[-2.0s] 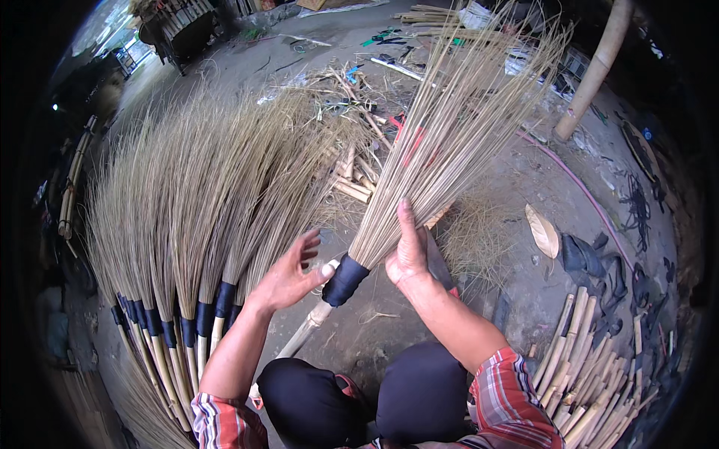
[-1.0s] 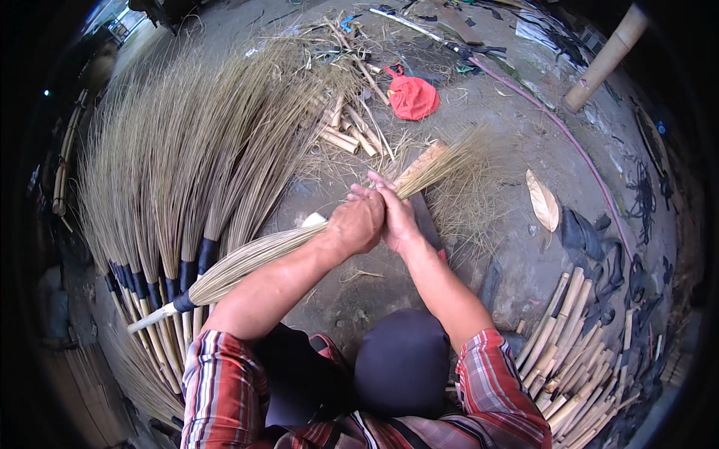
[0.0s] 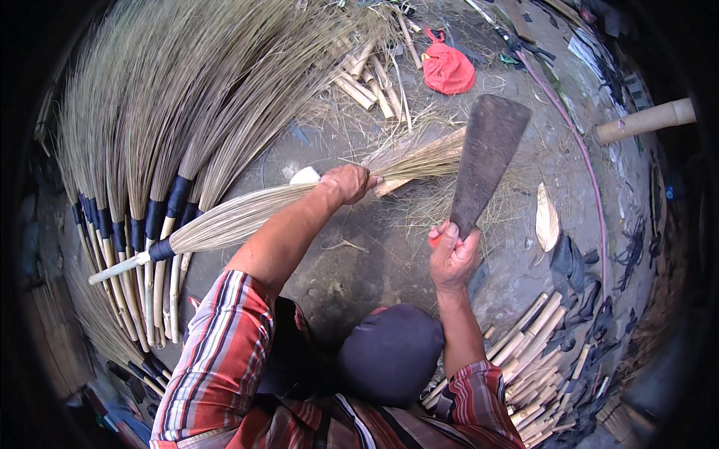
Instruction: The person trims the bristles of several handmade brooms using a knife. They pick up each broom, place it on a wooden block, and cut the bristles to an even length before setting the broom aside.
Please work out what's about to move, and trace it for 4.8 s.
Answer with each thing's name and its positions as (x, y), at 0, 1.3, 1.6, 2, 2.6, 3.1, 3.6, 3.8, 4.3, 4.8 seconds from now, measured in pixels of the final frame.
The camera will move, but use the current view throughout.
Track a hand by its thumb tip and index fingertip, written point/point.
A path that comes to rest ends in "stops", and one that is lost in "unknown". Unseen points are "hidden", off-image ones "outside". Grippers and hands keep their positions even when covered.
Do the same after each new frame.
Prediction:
grass broom with pale greenish handle: (254, 212) (257, 213) (260, 214) (260, 219) (259, 221) (260, 219) (245, 217) (246, 220) (214, 227) (107, 260)
machete knife with red handle: (477, 180) (452, 166) (433, 163) (438, 164) (415, 182) (427, 178) (426, 199) (424, 227) stops
left hand: (382, 179)/(362, 184) (383, 183)/(366, 180) (383, 183)/(365, 181) (384, 182)/(366, 181) (384, 182)/(367, 180) (385, 180)/(368, 179) (388, 183)/(368, 170) (386, 197)/(364, 146) (187, 270)/(171, 235) (128, 326)/(108, 311)
right hand: (442, 226)/(445, 226) (425, 203)/(426, 205) (422, 206)/(424, 211) (422, 206)/(425, 211) (417, 214)/(419, 219) (418, 216)/(422, 219) (415, 204)/(439, 194) (390, 167)/(386, 159) (402, 136)/(389, 126) (488, 107)/(458, 108)

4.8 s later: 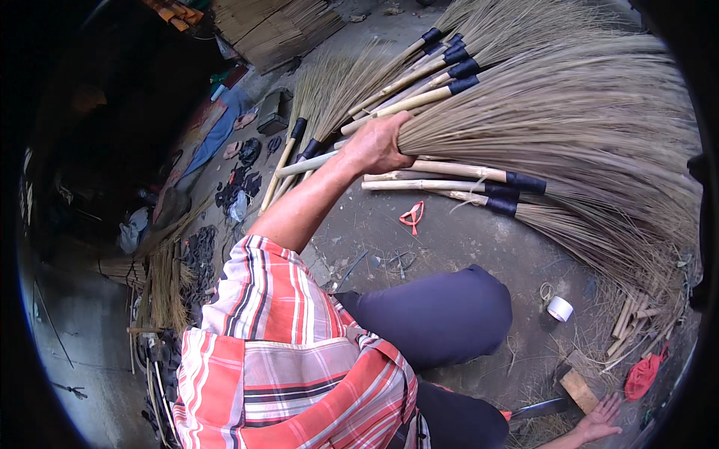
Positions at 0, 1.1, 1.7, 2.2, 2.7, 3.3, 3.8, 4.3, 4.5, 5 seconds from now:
grass broom with tan bamboo handle: hidden (585, 210) (626, 382) (621, 363) (565, 296) (535, 271) (534, 270) (535, 273) stops
machete knife with red handle: (530, 411) (530, 411) (530, 411) (530, 411) (530, 411) (523, 431) (566, 398) (574, 397) (583, 420) (570, 392)
left hand: (408, 155)/(413, 123) (504, 209)/(502, 191) (596, 383)/(628, 331) (624, 403)/(629, 380) (575, 386)/(581, 370) (570, 371)/(561, 351) (571, 372)/(561, 354) (566, 373)/(564, 356) stops
right hand: (622, 428)/(619, 405) outside/(554, 443) (622, 407)/(633, 370) (620, 414)/(633, 377) (565, 404)/(564, 407) (504, 425)/(501, 425) (542, 409)/(537, 411) (551, 410)/(546, 413) (559, 413)/(554, 413) (552, 406)/(546, 409)

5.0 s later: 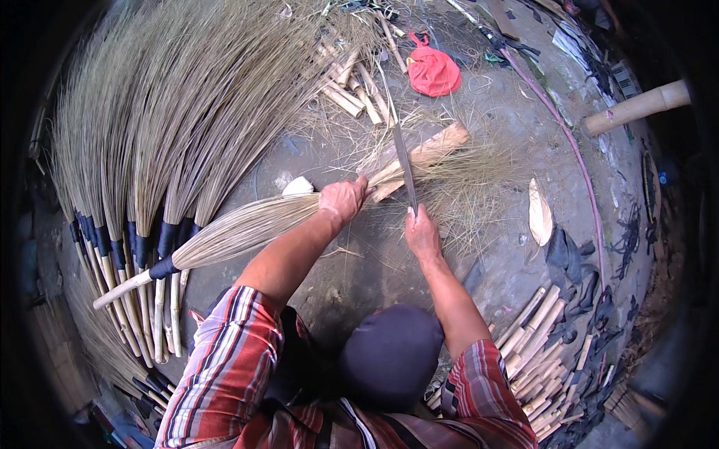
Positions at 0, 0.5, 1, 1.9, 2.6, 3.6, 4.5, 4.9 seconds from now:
grass broom with tan bamboo handle: (254, 224) (255, 226) (237, 221) (195, 222) hidden hidden hidden hidden
grass broom with whitish bamboo handle: hidden hidden hidden hidden (186, 182) (88, 116) (378, 138) (260, 199)
machete knife with red handle: (407, 177) (411, 174) (417, 187) (425, 216) stops
left hand: (374, 190)/(357, 188) (374, 187)/(358, 186) (373, 197)/(356, 184) (169, 279)/(154, 265) (164, 276)/(149, 272) (108, 252)/(80, 226) (467, 96)/(439, 89) (378, 199)/(369, 182)
right hand: (413, 206)/(417, 210) (416, 208)/(419, 211) (404, 202)/(418, 196) (440, 124)/(418, 128) (435, 137)/(422, 138) (359, 175)/(352, 158) (315, 188)/(322, 144) (466, 141)/(448, 127)

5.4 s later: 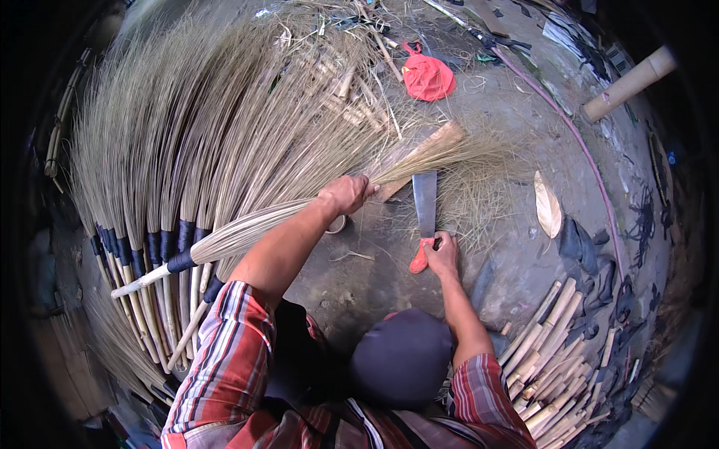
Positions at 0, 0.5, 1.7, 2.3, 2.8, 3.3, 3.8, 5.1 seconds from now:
grass broom with whitish bamboo handle: (261, 224) (260, 230) (266, 230) (267, 231) (270, 230) (272, 231) (271, 232) (149, 214)
machete knife with red handle: (426, 220) (423, 247) (411, 169) (452, 152) (412, 179) (417, 173) (415, 185) (435, 211)
left hand: (377, 187)/(360, 189) (382, 185)/(363, 196) (382, 191)/(365, 192) (381, 191)/(365, 192) (382, 191)/(365, 193) (381, 188)/(365, 191) (381, 190)/(364, 191) (152, 291)/(137, 279)
right hand: (422, 246)/(435, 236) (424, 259)/(422, 257) (418, 203)/(422, 213) (425, 199)/(425, 207) (418, 211)/(425, 216) (423, 210)/(430, 218) (419, 214)/(426, 222) (462, 118)/(446, 125)

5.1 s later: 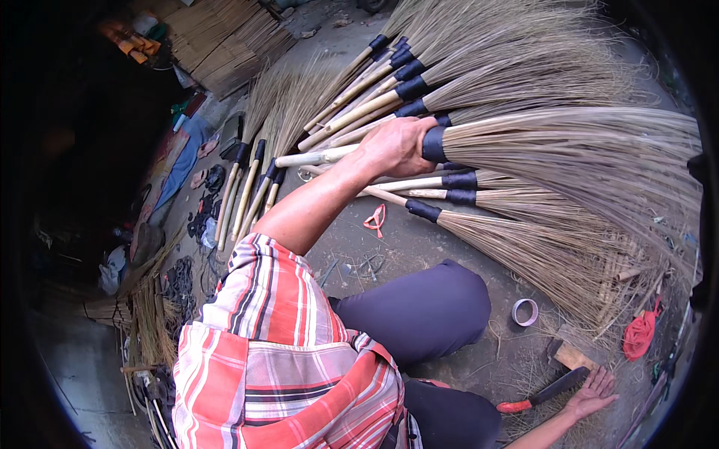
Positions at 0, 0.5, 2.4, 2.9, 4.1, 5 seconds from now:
grass broom with thin bamboo handle: (494, 240) (494, 240) (594, 308) (526, 262) (505, 258) (503, 266)
machete knife with red handle: (545, 393) (545, 393) (545, 393) (545, 393) (578, 363) (586, 366)
left hand: (427, 162)/(429, 136) (335, 136)/(314, 114) (627, 349)/(625, 334) (566, 357)/(569, 343) (560, 349)/(550, 334) (557, 348)/(553, 333)
right hand: (620, 393)/(611, 378) (609, 372)/(601, 357) (600, 340)/(612, 312) (578, 369)/(575, 365) (555, 381)/(552, 387) (556, 382)/(551, 388)

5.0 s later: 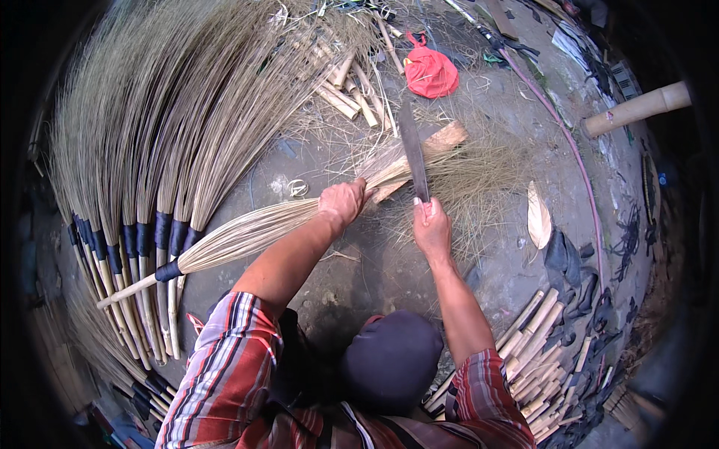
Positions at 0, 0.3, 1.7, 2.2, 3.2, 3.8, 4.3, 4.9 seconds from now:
grass broom with thin bamboo handle: (256, 231) (254, 232) (226, 246) (152, 260) hidden hidden hidden hidden
grass broom with white bamboo handle: hidden hidden (201, 196) (201, 196) (191, 196) (195, 197) (37, 165) (360, 161)
machete knife with red handle: (415, 159) (407, 174) (426, 228) stops
left hand: (374, 191)/(357, 189) (374, 191)/(357, 190) (189, 304)/(164, 245) (149, 326)/(138, 323) (200, 247)/(187, 240) (200, 254)/(189, 243) (103, 225)/(85, 198) (443, 168)/(404, 78)
right hand: (415, 202)/(423, 207) (406, 208)/(414, 213) (375, 142)/(372, 121) (462, 109)/(445, 118) (520, 227)/(514, 223) (483, 261)/(479, 254) (408, 194)/(402, 170) (284, 196)/(317, 143)

